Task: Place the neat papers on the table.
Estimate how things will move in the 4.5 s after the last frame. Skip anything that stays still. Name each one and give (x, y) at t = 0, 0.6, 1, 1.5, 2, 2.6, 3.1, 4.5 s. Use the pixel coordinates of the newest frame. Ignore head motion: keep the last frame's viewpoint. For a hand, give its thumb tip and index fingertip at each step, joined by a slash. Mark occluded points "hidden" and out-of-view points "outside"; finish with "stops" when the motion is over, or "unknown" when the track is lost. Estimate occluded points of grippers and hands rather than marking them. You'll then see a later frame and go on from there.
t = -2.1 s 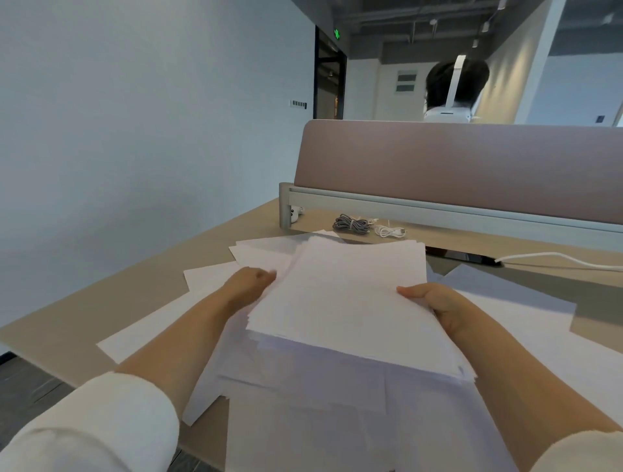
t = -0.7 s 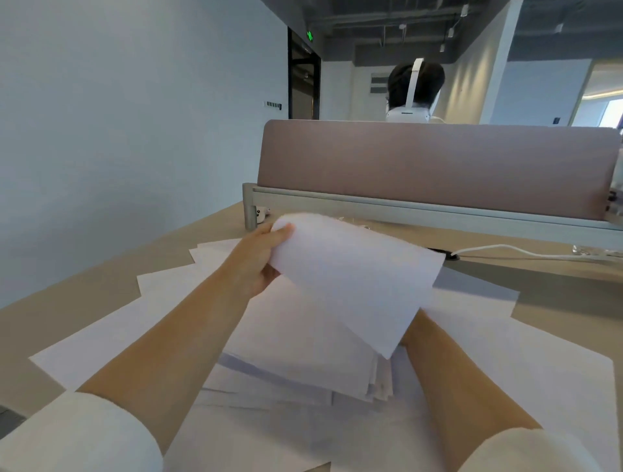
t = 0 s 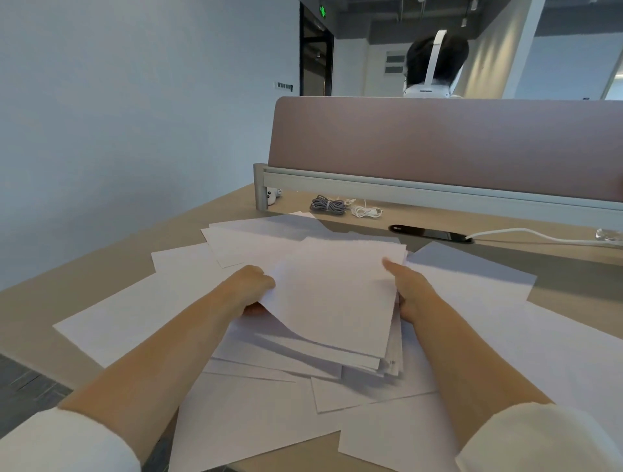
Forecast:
thick stack of white paper: (326, 316) (329, 310) (331, 308) (343, 315) (341, 314) (343, 308) (341, 306) (328, 287)
white paper sheet: hidden (223, 318) (245, 285) (299, 207) (339, 302) hidden hidden hidden
white paper sheet: hidden hidden hidden hidden hidden (276, 266) (300, 197) hidden
left hand: (270, 286)/(268, 286) (244, 282)/(224, 291) (260, 272)/(247, 275) (298, 169)/(320, 183) (305, 282)/(290, 275) (276, 256)/(270, 260) (293, 202)/(289, 210) (241, 241)/(232, 242)
right hand: (384, 258)/(377, 266) (382, 291)/(389, 285) (376, 286)/(379, 271) (379, 291)/(384, 276) (418, 246)/(388, 270) (383, 281)/(386, 279) (382, 286)/(397, 262) (381, 279)/(381, 273)

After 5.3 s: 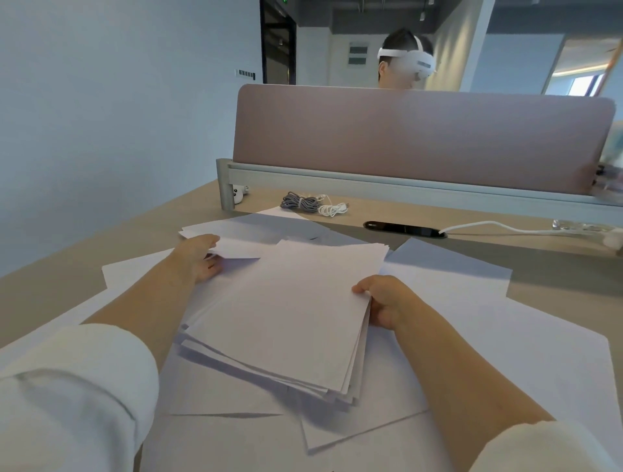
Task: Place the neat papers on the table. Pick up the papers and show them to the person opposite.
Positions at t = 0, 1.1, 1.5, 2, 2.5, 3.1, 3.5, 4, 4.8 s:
thick stack of white paper: (297, 313) (299, 343) (304, 322) (305, 313) (303, 310) (184, 271) outside outside outside
white paper sheet: (255, 236) (325, 288) (319, 300) hidden hidden hidden hidden hidden hidden
left hand: (220, 241)/(217, 244) (235, 301)/(252, 305) (257, 344)/(263, 317) (259, 282)/(238, 291) (259, 279)/(244, 290) (113, 274)/(136, 272) outside outside (196, 374)/(182, 317)
right hand: (355, 295)/(352, 287) (416, 241)/(363, 259) (370, 284)/(367, 280) (359, 272)/(363, 273) (350, 286)/(349, 287) (256, 221)/(249, 232) (68, 282)/(76, 282) (108, 317)/(125, 298) (223, 293)/(254, 259)

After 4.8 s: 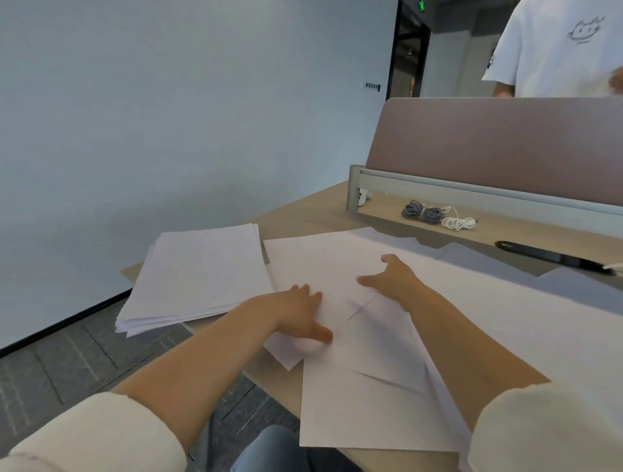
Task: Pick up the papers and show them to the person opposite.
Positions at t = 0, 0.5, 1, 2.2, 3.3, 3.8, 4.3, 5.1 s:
thin stack of white paper: (365, 336) (361, 319) (369, 303) (368, 257) (480, 354) (497, 352) (560, 404) (568, 415)
left hand: (334, 336)/(322, 289) (324, 275)/(325, 273) (319, 267)/(312, 275) (346, 218)/(357, 212) (439, 291)/(420, 302) (446, 308)/(454, 293) (495, 337)/(478, 347) (496, 367)/(497, 345)
right hand: (357, 277)/(383, 255) (396, 273)/(400, 278) (419, 309)/(421, 300) (404, 259)/(387, 276) (553, 328)/(557, 315) (550, 316)/(559, 322) outside outside

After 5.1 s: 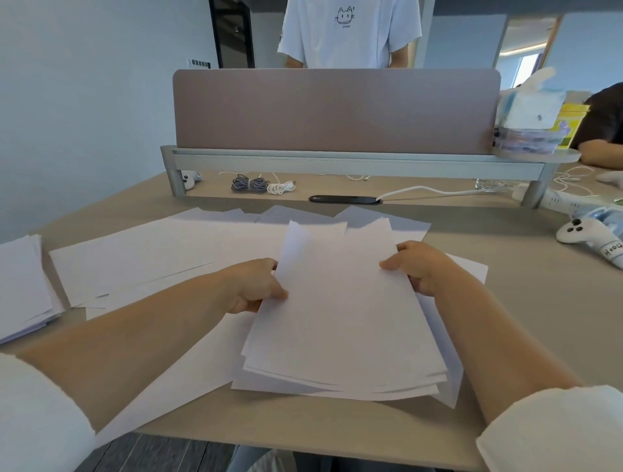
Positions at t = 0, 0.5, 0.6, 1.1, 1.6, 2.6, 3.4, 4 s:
thin stack of white paper: (343, 309) (393, 291) (407, 300) (406, 302) (404, 299) (372, 243) (348, 275) (351, 247)
left hand: (288, 295)/(291, 278) (332, 269)/(326, 270) (345, 272)/(329, 266) (362, 323)/(360, 268) (349, 345)/(365, 273) (322, 183)/(332, 198) (303, 236)/(309, 236) (305, 242)/(304, 238)
right hand: (382, 268)/(384, 260) (447, 273)/(450, 267) (465, 285)/(465, 278) (463, 280)/(466, 280) (456, 267)/(457, 267) (431, 224)/(419, 217) (381, 247)/(380, 244) (402, 230)/(389, 236)

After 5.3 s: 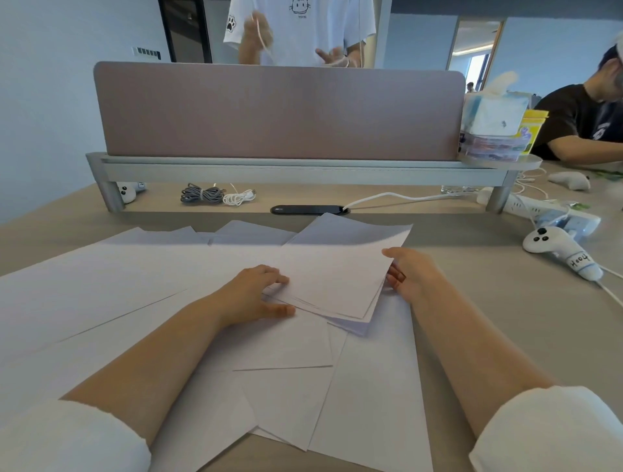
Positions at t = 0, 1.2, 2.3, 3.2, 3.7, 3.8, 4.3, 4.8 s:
thin stack of white paper: (331, 272) (299, 241) (277, 304) (287, 275) (172, 212) (127, 206) (95, 284) (98, 272)
left hand: (295, 308)/(291, 275) (207, 210)/(258, 243) (212, 278)/(199, 264) (190, 292)/(166, 274) (100, 254)/(116, 267) (29, 241)/(58, 250) outside (56, 326)/(71, 306)
right hand: (379, 255)/(383, 256) (338, 216)/(329, 197) (317, 260)/(320, 264) (327, 236)/(317, 216) (198, 170)/(198, 169) (155, 162)/(155, 159) (124, 282)/(128, 276) (95, 286)/(131, 274)

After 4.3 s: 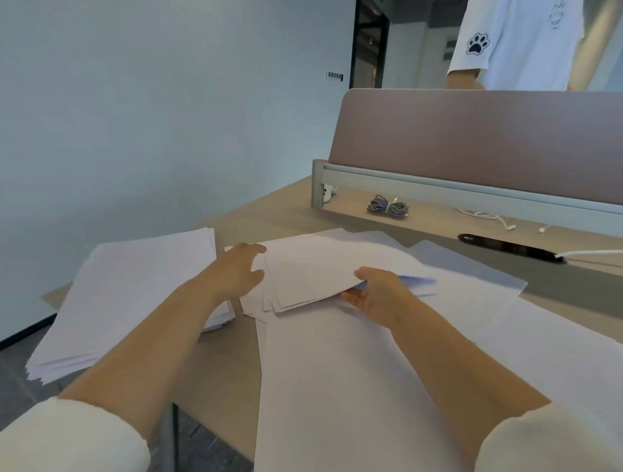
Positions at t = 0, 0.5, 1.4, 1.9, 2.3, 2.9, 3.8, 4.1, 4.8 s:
thin stack of white paper: (331, 268) (335, 259) (340, 260) (345, 259) (345, 224) (314, 247) (313, 250) (313, 249) (341, 213)
white paper sheet: (341, 389) (341, 389) (341, 389) (341, 389) (341, 389) (341, 389) (339, 366) (340, 367) (336, 279)
left hand: (264, 267)/(267, 243) (304, 291)/(310, 279) (307, 287)/(315, 281) (296, 288)/(308, 278) (259, 269)/(296, 243) (308, 308)/(295, 274) (305, 306)/(296, 272) (314, 311)/(300, 276) (290, 238)/(301, 232)
right hand: (352, 273)/(350, 268) (337, 270)/(350, 267) (355, 289)/(357, 273) (356, 284)/(357, 283) (344, 296)/(341, 281) (324, 315)/(370, 271) (375, 280)/(393, 284) (374, 276)/(390, 280) (398, 279)/(393, 273)

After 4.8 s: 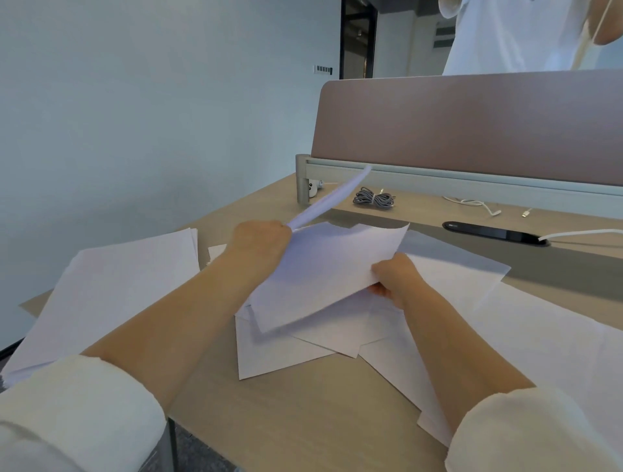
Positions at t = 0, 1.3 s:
thin stack of white paper: (316, 206) (315, 242)
white paper sheet: (321, 272) (306, 268)
left hand: (265, 234)/(277, 228) (247, 270)/(262, 260)
right hand: (377, 270)/(372, 264) (359, 248)/(349, 257)

